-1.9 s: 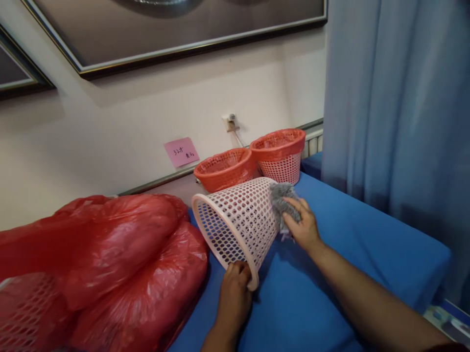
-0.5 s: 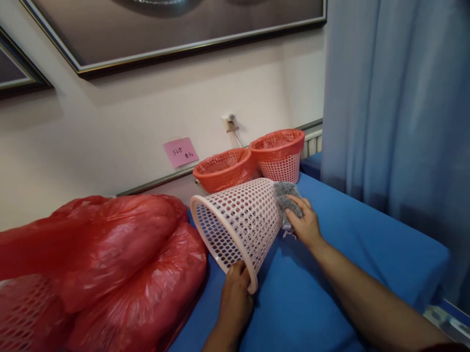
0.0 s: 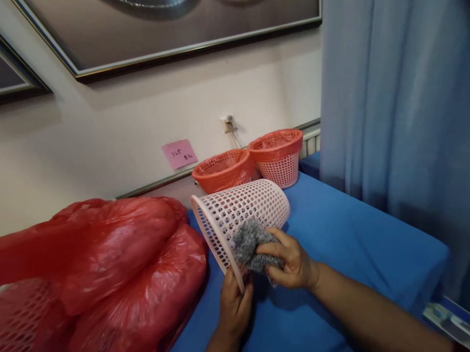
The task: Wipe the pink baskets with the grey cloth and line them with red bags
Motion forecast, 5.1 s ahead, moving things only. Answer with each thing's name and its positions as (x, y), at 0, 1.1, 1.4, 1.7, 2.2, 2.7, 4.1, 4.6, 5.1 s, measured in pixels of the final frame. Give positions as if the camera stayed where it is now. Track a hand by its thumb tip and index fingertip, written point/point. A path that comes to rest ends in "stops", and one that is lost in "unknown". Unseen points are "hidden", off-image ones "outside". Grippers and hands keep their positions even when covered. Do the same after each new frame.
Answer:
grey cloth: (253, 246) (278, 211) (254, 246) (292, 203) (258, 238) (259, 243) (289, 205) (255, 252) (272, 219)
left hand: (251, 277)/(252, 258) (253, 283)/(263, 264) unknown
right hand: (271, 261)/(257, 247) (284, 223)/(278, 208) (271, 268)/(256, 254) (290, 206)/(288, 197) (272, 252)/(262, 237) (274, 260)/(262, 243) (290, 208)/(287, 199) (272, 279)/(256, 261) (279, 234)/(271, 218)

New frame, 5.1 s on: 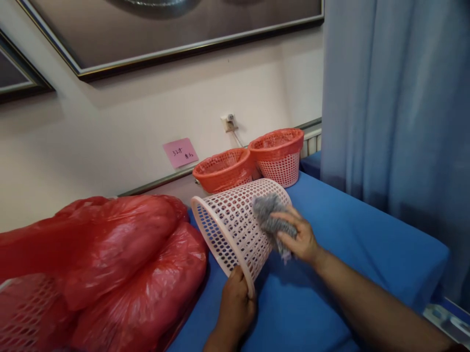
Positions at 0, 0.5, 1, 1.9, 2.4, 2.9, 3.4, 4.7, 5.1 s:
grey cloth: (272, 218) (310, 199) (303, 221) (297, 223) (297, 234) (300, 258) (302, 261) (315, 264) (311, 241)
left hand: (254, 283)/(265, 265) (204, 250)/(206, 253) (247, 221)/(242, 202) (266, 212)/(262, 199) stops
right hand: (278, 233)/(271, 217) (314, 195)/(315, 188) (306, 218)/(303, 209) (299, 229)/(295, 213) (298, 236)/(293, 223) (303, 264)/(293, 250) (307, 271)/(294, 257) (313, 258)/(300, 251) (311, 247)/(305, 229)

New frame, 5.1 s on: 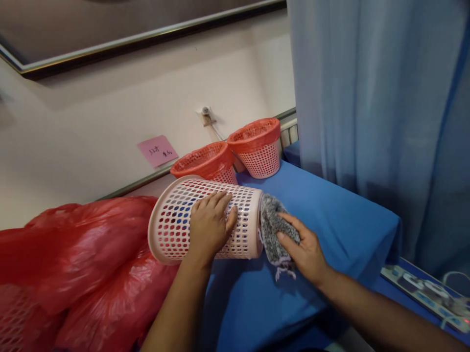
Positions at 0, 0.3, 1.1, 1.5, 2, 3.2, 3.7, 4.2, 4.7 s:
pink perforated basket: (205, 220) (206, 221) (205, 221) (205, 222) (204, 223) (203, 226) (203, 223) (202, 225) (203, 234)
grey cloth: (275, 230) (275, 262) (272, 223) (271, 234) (272, 248) (270, 218) (260, 212) (270, 237) (284, 244)
left hand: (234, 208)/(232, 197) (233, 209)/(232, 198) (234, 208)/(232, 197) (233, 207)/(232, 197) (233, 209)/(231, 198) (232, 212)/(230, 200) (232, 210)/(230, 199) (232, 212)/(228, 201) (160, 228)/(157, 222)
right hand: (275, 235)/(271, 219) (280, 263)/(266, 255) (270, 222)/(265, 211) (275, 232)/(266, 221) (274, 249)/(265, 237) (269, 214)/(264, 210) (268, 228)/(259, 212) (275, 245)/(267, 238) (287, 243)/(279, 233)

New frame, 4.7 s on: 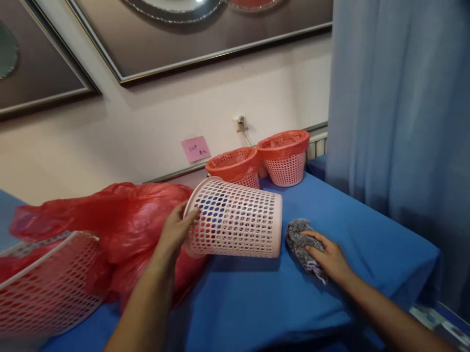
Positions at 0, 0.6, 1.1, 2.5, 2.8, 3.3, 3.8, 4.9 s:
pink perforated basket: (232, 220) (232, 218) (244, 226) (251, 220) (252, 218) (250, 215) (250, 217) (250, 219)
grey cloth: (304, 245) (319, 236) (286, 244) (282, 229) (271, 236) (289, 217) (290, 221) (287, 223)
left hand: (203, 207)/(197, 203) (243, 306)/(260, 285) (281, 316)/(285, 306) (233, 253)/(234, 261) (260, 270)/(261, 264) (255, 268)/(259, 269) (241, 262)/(244, 270) (243, 266)/(242, 276)
right hand: (308, 245)/(300, 235) (315, 232)/(314, 221) (296, 259)/(284, 245) (291, 246)/(281, 233) (279, 253)/(269, 240) (299, 231)/(289, 223) (300, 235)/(289, 224) (296, 240)/(284, 230)

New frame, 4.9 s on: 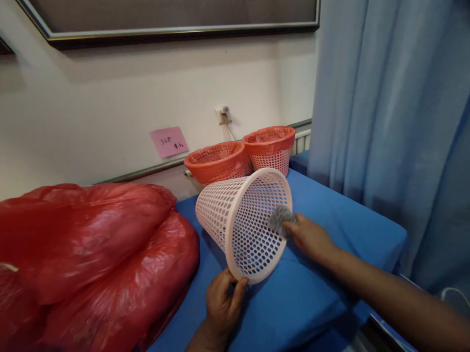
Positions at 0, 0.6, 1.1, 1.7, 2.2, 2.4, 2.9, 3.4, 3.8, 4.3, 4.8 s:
pink perforated basket: (245, 221) (238, 218) (240, 217) (235, 218) (237, 217) (236, 217) (235, 217) (228, 214) (230, 218) stops
grey cloth: (281, 221) (265, 257) (264, 266) (262, 252) (276, 214) (261, 262) (260, 258) (262, 237) (263, 234) (252, 260) (256, 247)
left hand: (242, 277)/(241, 288) (259, 278)/(265, 277) (243, 275)/(249, 279) (257, 277)/(259, 275) (245, 274)/(245, 283) (239, 275)/(244, 279) (248, 275)/(249, 282) (253, 275)/(253, 276) (245, 271)/(248, 281) (233, 269)/(237, 282) (253, 276)/(255, 265)
right hand: (293, 238)/(278, 229) (279, 262)/(262, 251) (274, 277)/(257, 263) (273, 262)/(259, 251) (287, 227)/(276, 217) (269, 270)/(254, 257) (274, 271)/(257, 255) (275, 253)/(261, 241) (278, 244)/(263, 237) (267, 270)/(248, 254) (270, 263)/(253, 252)

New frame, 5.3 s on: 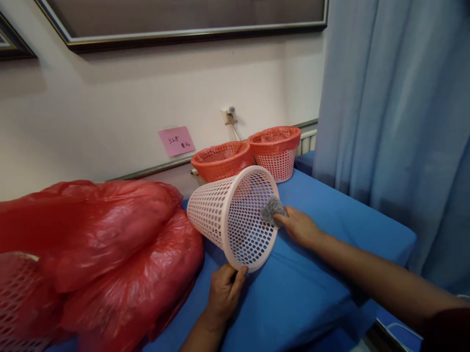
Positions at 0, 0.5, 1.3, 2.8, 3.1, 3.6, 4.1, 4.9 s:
grey cloth: (273, 212) (267, 220) (269, 210) (254, 257) (266, 221) (258, 251) (254, 257) (259, 252)
left hand: (244, 268)/(244, 279) (226, 265)/(230, 279) (241, 265)/(240, 280) (233, 263)/(237, 271) (224, 262)/(228, 275) (252, 268)/(257, 266) (235, 264)/(238, 276) (250, 266)/(254, 272)
right hand: (285, 226)/(272, 220) (282, 234)/(267, 224) (281, 220)/(269, 216) (266, 272)/(248, 255) (278, 235)/(265, 224) (270, 262)/(254, 247) (268, 272)/(250, 254) (271, 265)/(254, 248)

